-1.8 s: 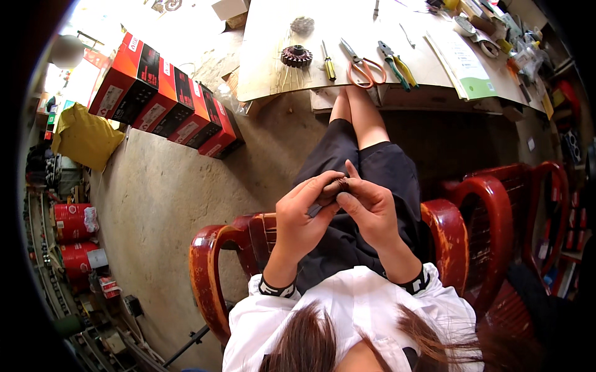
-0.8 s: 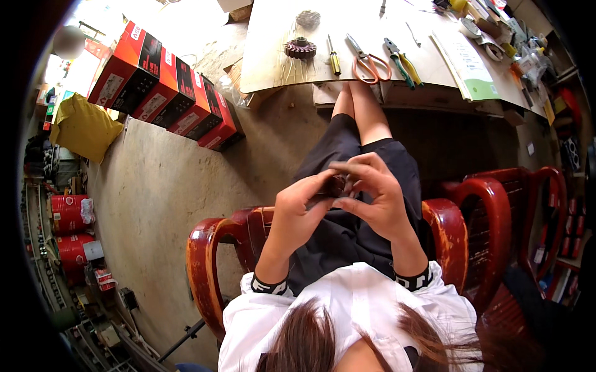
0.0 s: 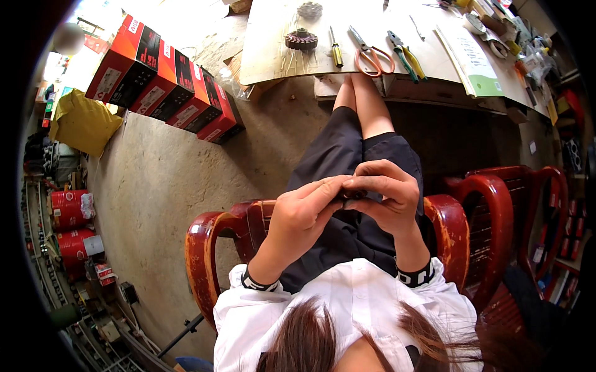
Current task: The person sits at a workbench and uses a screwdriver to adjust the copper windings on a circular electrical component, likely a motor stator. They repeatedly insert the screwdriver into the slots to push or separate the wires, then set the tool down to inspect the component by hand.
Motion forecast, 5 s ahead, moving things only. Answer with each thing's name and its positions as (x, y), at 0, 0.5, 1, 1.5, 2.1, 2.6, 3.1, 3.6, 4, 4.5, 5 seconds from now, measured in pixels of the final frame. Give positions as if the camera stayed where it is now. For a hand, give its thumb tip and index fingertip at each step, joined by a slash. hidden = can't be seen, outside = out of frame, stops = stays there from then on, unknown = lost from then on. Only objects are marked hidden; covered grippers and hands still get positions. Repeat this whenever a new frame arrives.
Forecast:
small coil of copper wire: (346, 194) (350, 193) (347, 169) (342, 174) (347, 155) (327, 196) (334, 169) (331, 168) (329, 177) stops
left hand: (340, 202)/(347, 179) (344, 198)/(350, 177) (336, 178)/(341, 160) (325, 180)/(338, 168) (334, 188)/(335, 183) (311, 177)/(317, 173) (336, 185)/(337, 182) (326, 185)/(327, 179) (332, 192)/(336, 184) (330, 179)/(328, 175) (330, 176)/(327, 166)
right hand: (346, 203)/(348, 180) (349, 198)/(353, 181) (355, 171)/(352, 163) (357, 170)/(351, 167) (359, 157)/(360, 152) (341, 189)/(340, 183) (348, 168)/(348, 166) (345, 168)/(349, 167) (341, 175)/(343, 176) (340, 178)/(338, 177) (335, 186)/(339, 177)

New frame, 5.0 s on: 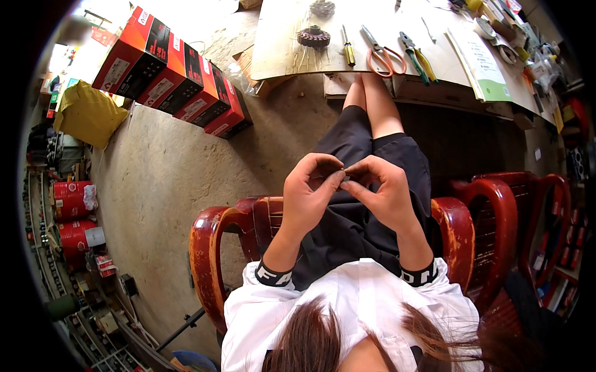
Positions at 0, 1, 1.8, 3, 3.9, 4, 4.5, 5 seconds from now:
small coil of copper wire: (339, 175) (344, 174) (350, 174) (349, 177) (346, 179) (346, 181) (346, 186) (339, 178)
left hand: (342, 174)/(338, 164) (337, 167)/(342, 162) (347, 181)/(345, 167) (347, 185)/(348, 171) (344, 183)/(343, 173) (345, 185)/(344, 175) (350, 196)/(349, 179) (344, 185)/(343, 170)
right hand: (346, 185)/(350, 176) (350, 180)/(353, 173) (361, 176)/(359, 167) (359, 182)/(360, 174) (356, 183)/(356, 176) (357, 182)/(355, 180) (361, 185)/(363, 200) (350, 175)/(350, 186)

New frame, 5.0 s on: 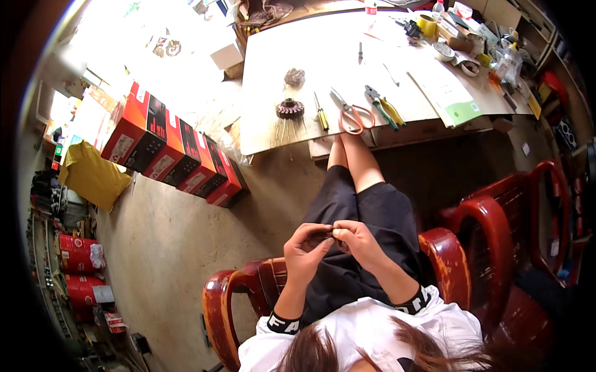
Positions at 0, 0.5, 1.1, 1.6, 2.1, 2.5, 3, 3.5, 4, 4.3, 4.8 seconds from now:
small coil of copper wire: (325, 234) (332, 188) (283, 39) hidden hidden hidden hidden hidden hidden hidden hidden
motor rotor with copper windings: (290, 109) (290, 109) (290, 109) (290, 109) (290, 109) (288, 112) (277, 158) (260, 245) (281, 264) (284, 267) (282, 272)
left hand: (331, 240)/(327, 227) (306, 213)/(293, 184) (136, 200)/(154, 223) (178, 181)/(166, 202) (233, 129)/(241, 130) (290, 103)/(286, 109) (275, 165)/(272, 152) (268, 258)/(255, 231) (284, 282)/(278, 242) (285, 285)/(282, 244) (286, 292)/(279, 243)
right hand: (334, 231)/(335, 240) (346, 182)/(344, 187) (288, 36)/(301, 32) (318, 141)/(317, 136) (324, 144)/(322, 140) (322, 144)/(321, 140) (299, 278)/(307, 267) (293, 262)/(288, 229) (298, 274)/(298, 245) (299, 281)/(302, 250) (297, 282)/(298, 252)

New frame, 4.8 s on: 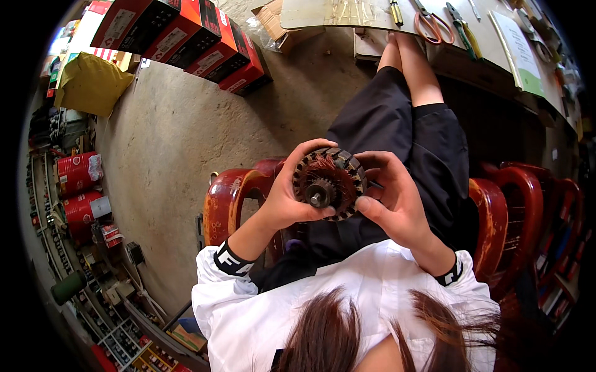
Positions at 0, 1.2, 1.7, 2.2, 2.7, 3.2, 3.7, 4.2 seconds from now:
motor rotor with copper windings: (329, 183) (305, 156) (270, 152) (258, 162) (256, 162) (248, 161) (250, 160) (254, 162)
yellow and black screwdriver: (395, 8) (394, 5) (350, 105) (316, 178) (317, 177) (310, 177) stops
left hand: (334, 215)/(330, 142) (314, 179)/(297, 123) (289, 175)/(258, 121) (279, 189)/(240, 133) (278, 184)/(230, 136) (273, 183)/(220, 143) (272, 181)/(224, 141) (277, 182)/(232, 137)
right hand: (356, 203)/(359, 160) (389, 20)/(394, 7) (379, 125)/(366, 108) (346, 203)/(331, 180) (343, 204)/(332, 179) (334, 205)/(324, 181) (331, 200)/(322, 175) (333, 199)/(322, 176)

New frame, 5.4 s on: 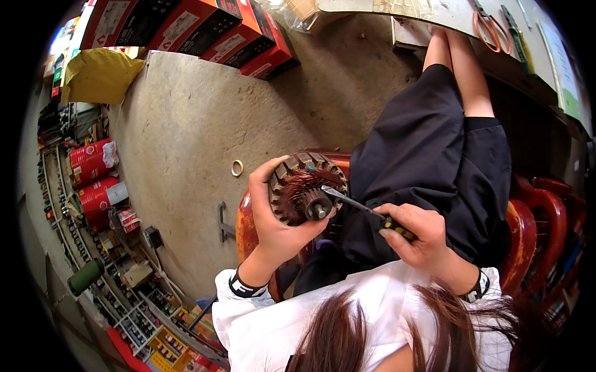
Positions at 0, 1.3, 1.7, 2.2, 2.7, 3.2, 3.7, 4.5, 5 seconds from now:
motor rotor with copper windings: (308, 190) (319, 180) (320, 183) (312, 184) (315, 192) (315, 193) (319, 196) (327, 199) (329, 202)
yellow and black screwdriver: (371, 212) (371, 198) (380, 204) (397, 220) (463, 87) (470, 35) (464, 20) (466, 19) (446, 15)
left hand: (331, 210)/(285, 157) (338, 202)/(301, 151) (338, 208)/(301, 148) (332, 212)/(290, 145) (327, 217)/(301, 153) (315, 217)/(313, 158) (329, 228)/(307, 155) (339, 237)/(316, 159) (322, 228)/(330, 168)
right hand: (385, 232)/(379, 210) (378, 214)/(367, 195) (400, 209)/(372, 203) (420, 217)/(395, 221) (472, 107)/(461, 92) (468, 50)/(473, 35) (463, 32)/(469, 15) (463, 30)/(475, 14) (412, 145)/(404, 110)

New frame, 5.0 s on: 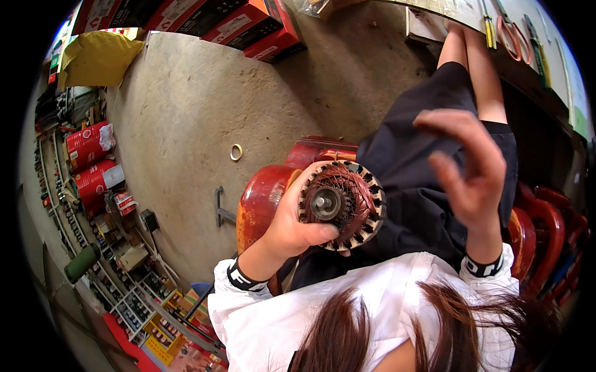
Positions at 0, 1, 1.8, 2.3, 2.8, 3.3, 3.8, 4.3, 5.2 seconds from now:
yellow and black screwdriver: (488, 23) (491, 16) (438, 167) (435, 185) (438, 173) (438, 176) (442, 185) (448, 193) (448, 199)
left hand: (334, 234)/(342, 167) (336, 228)/(347, 169) (336, 225)/(353, 169) (350, 226)/(351, 167) (349, 223)/(352, 167) (350, 221)/(354, 166) (351, 219)/(349, 166) (343, 225)/(343, 162) (341, 229)/(347, 163)
right hand: (434, 153)/(431, 115) (467, 37)/(485, 22) (469, 162)/(448, 147) (470, 177)/(453, 162) (463, 180)/(452, 152) (462, 176)/(454, 152) (465, 185)/(459, 165) (470, 192)/(463, 171) (463, 199)/(456, 176)

